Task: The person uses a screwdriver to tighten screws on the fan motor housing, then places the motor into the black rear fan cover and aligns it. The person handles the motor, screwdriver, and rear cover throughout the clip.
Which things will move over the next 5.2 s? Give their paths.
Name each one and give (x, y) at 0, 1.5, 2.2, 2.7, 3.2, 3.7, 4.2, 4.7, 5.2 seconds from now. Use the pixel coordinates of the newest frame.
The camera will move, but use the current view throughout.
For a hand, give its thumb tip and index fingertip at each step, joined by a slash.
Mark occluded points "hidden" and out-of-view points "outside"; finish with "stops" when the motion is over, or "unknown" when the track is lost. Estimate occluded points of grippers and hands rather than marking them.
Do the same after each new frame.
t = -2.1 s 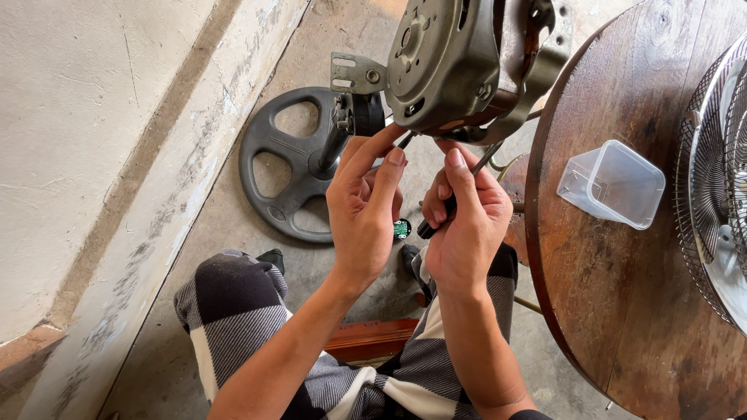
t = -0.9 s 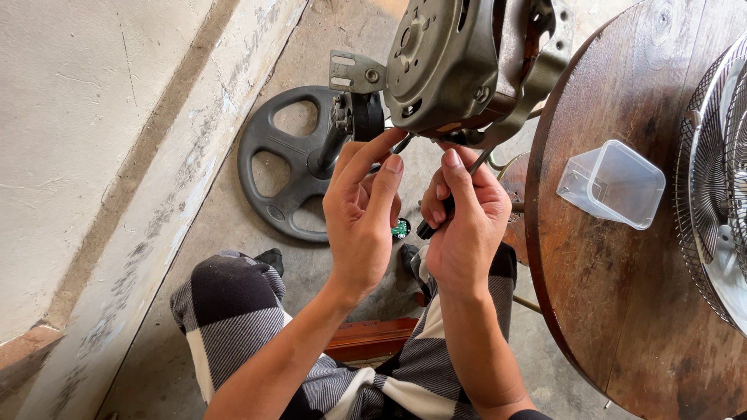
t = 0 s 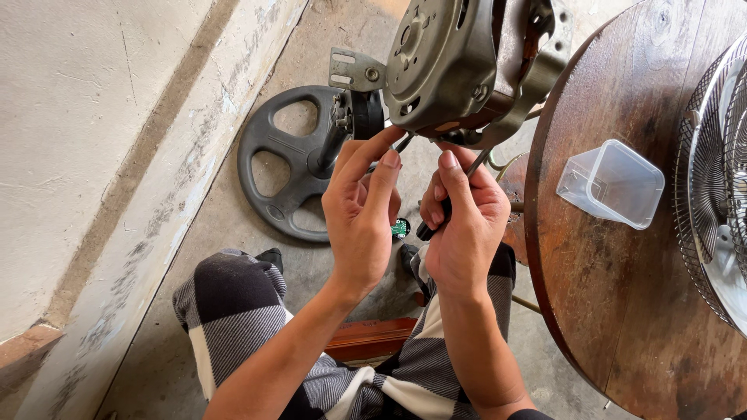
black-handled screwdriver: (452, 201) (449, 202) (447, 204) (444, 205) (442, 207) (467, 173) (476, 163) (468, 150) (465, 149)
grey metal fan motor: (472, 64) (473, 65) (475, 64) (476, 66) (474, 68) (468, 69) (449, 71) (447, 67) (452, 65)
left hand: (393, 157)/(402, 128) (399, 171)/(402, 132) (410, 170)/(406, 122) (397, 163)/(402, 125) (403, 166)/(402, 126) (389, 134)/(394, 120) (381, 128)/(383, 113) (384, 123)/(384, 108) (388, 121)/(388, 108)
right hand: (451, 158)/(441, 137) (449, 162)/(441, 138) (441, 168)/(441, 135) (438, 170)/(438, 137) (436, 173)/(438, 136) (449, 178)/(450, 149) (464, 163)/(470, 140) (465, 146)/(465, 124) (462, 148)/(464, 127)

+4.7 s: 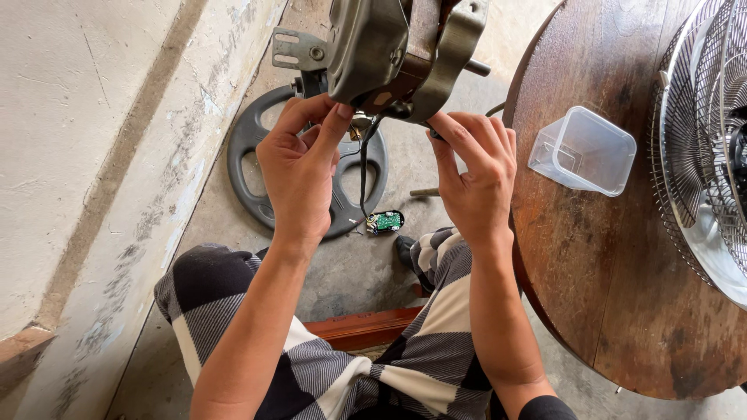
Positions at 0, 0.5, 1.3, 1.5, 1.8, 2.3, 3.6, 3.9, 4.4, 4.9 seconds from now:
black-handled screwdriver: (435, 134) (433, 134) (452, 118) (453, 115) (456, 113) (460, 115) (457, 115) (458, 117) (459, 117) (452, 121)
grey metal fan motor: (403, 52) (408, 50) (413, 36) (413, 33) (415, 32) (414, 31) (411, 29) (410, 31) (413, 32) (417, 31)
left hand: (346, 113)/(347, 98) (350, 110)/(351, 98) (356, 106)/(354, 94) (357, 106)/(356, 90) (360, 103)/(357, 87) (360, 103)/(354, 84) (355, 106)/(352, 88) (353, 109)/(348, 86) (356, 108)/(352, 86) (360, 110)/(356, 88)
right hand: (433, 131)/(429, 108) (431, 134)/(428, 111) (441, 134)/(448, 105) (442, 129)/(450, 102) (447, 123)/(455, 102) (455, 113)/(457, 106) (445, 129)/(451, 103) (447, 131)/(453, 111) (453, 123)/(454, 113) (458, 111)/(448, 132)

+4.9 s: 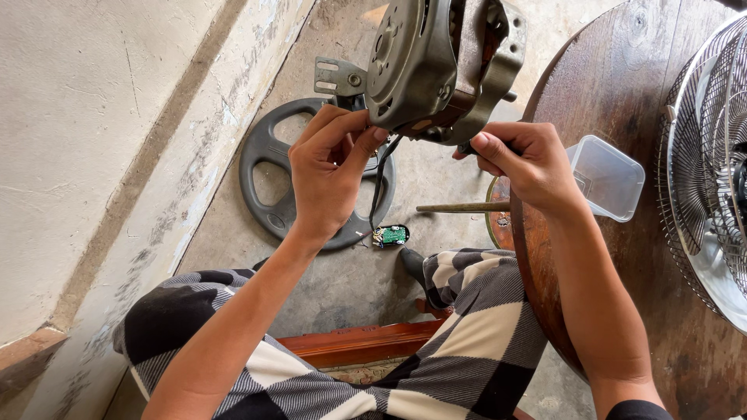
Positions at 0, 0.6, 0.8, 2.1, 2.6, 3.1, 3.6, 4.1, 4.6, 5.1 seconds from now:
right hand: (476, 137)/(464, 155) (464, 157)/(478, 136) (466, 154)/(478, 137) (467, 158)/(474, 147) (473, 149)/(469, 153) (459, 168)/(479, 153) (461, 155)/(468, 147) (466, 152)/(463, 139) (475, 141)/(460, 157) (463, 166)/(479, 139)

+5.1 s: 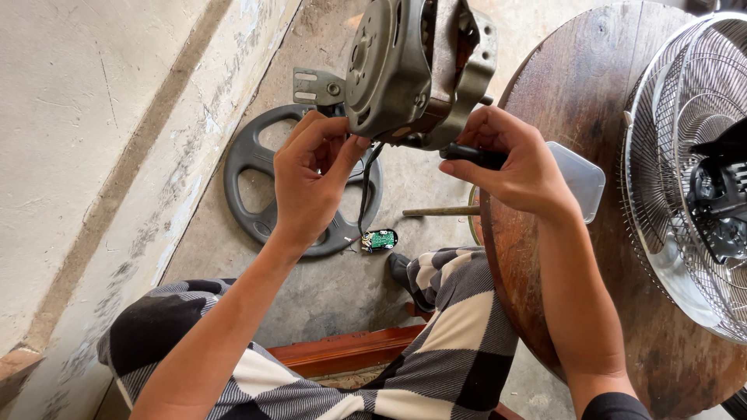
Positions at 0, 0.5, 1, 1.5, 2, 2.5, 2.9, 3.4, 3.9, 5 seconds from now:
left hand: (366, 141)/(365, 129) (364, 141)/(361, 131) (363, 143)/(360, 133) (364, 143)/(363, 133) (366, 139)/(366, 132) (365, 136)/(369, 134) (355, 145)/(364, 150) (355, 144)/(363, 144) (358, 145)/(360, 154) (361, 142)/(365, 149)
right hand: (445, 171)/(460, 144) (450, 159)/(455, 140) (454, 157)/(454, 143) (455, 142)/(465, 154) (444, 172)/(460, 143) (450, 157)/(455, 136) (445, 168)/(451, 148) stops

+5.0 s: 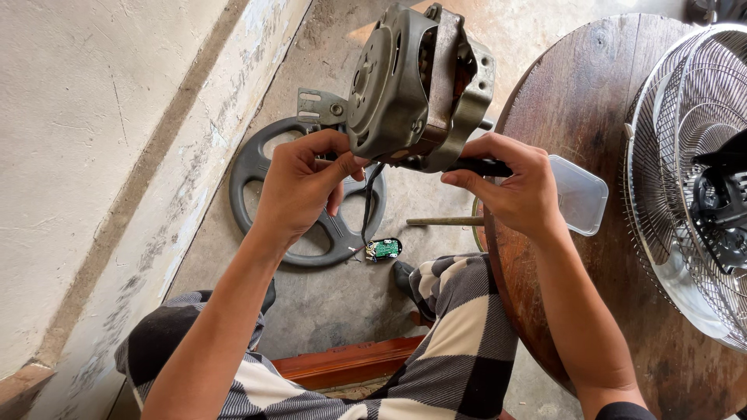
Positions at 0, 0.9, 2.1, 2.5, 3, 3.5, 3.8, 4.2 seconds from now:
black-handled screwdriver: (462, 166) (454, 172) (452, 177) (459, 175) (461, 175) (459, 179) (449, 183) (458, 182)
left hand: (362, 156)/(366, 162) (364, 159)/(355, 173) (361, 160)/(365, 166) (362, 160)/(371, 163) (367, 164)/(363, 178) (371, 164)/(359, 182) (370, 162)/(365, 177) (371, 162)/(373, 172)
right hand: (445, 178)/(459, 163) (455, 166)/(453, 175) (443, 192)/(439, 167) (444, 191)/(451, 177) (445, 186)/(454, 184) (451, 183)/(448, 186) (451, 174)/(445, 194) (444, 196)/(453, 181)

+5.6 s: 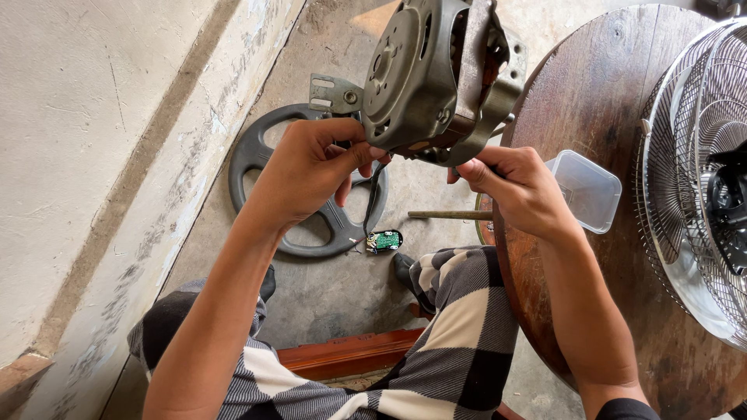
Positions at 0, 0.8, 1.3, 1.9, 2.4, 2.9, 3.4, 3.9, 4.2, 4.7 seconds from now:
black-handled screwdriver: (460, 170) (462, 162) (471, 160) (473, 163) (473, 174) (466, 184) (469, 176) (473, 171) (460, 180) (463, 182)
right hand: (462, 163)/(456, 178) (467, 154)/(459, 177) (455, 177)/(454, 153) (454, 179)/(457, 166) (457, 183)/(455, 192) (467, 174)/(464, 203) (465, 193)/(475, 187) (457, 181)/(454, 178) (465, 173)/(457, 190) (464, 170)/(460, 202)

